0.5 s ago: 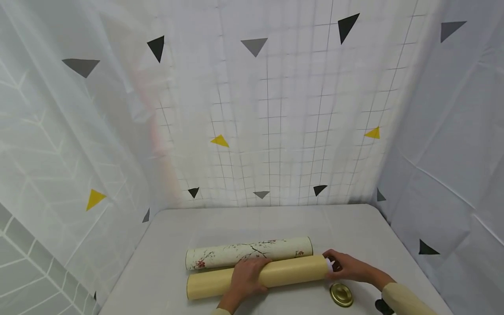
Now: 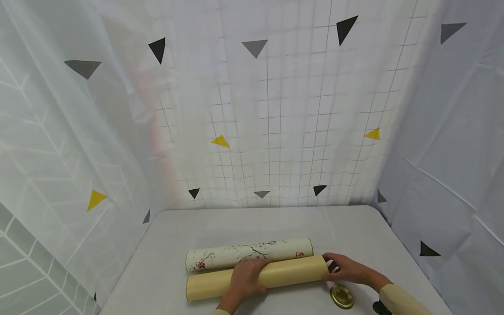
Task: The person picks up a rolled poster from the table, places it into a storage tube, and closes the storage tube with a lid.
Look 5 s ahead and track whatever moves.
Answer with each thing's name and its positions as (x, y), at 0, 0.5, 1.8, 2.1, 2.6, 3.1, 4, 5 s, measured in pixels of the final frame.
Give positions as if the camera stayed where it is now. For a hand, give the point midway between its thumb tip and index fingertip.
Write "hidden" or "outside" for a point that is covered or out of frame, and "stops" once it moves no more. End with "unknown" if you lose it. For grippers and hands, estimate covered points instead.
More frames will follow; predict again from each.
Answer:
round gold lid: (342, 296) (342, 296) (335, 272) (333, 265) (335, 264) (334, 260) (328, 264) hidden
right hand: (326, 269) (330, 273) (334, 275) (333, 269) (336, 268) (334, 261) (325, 247) (325, 249)

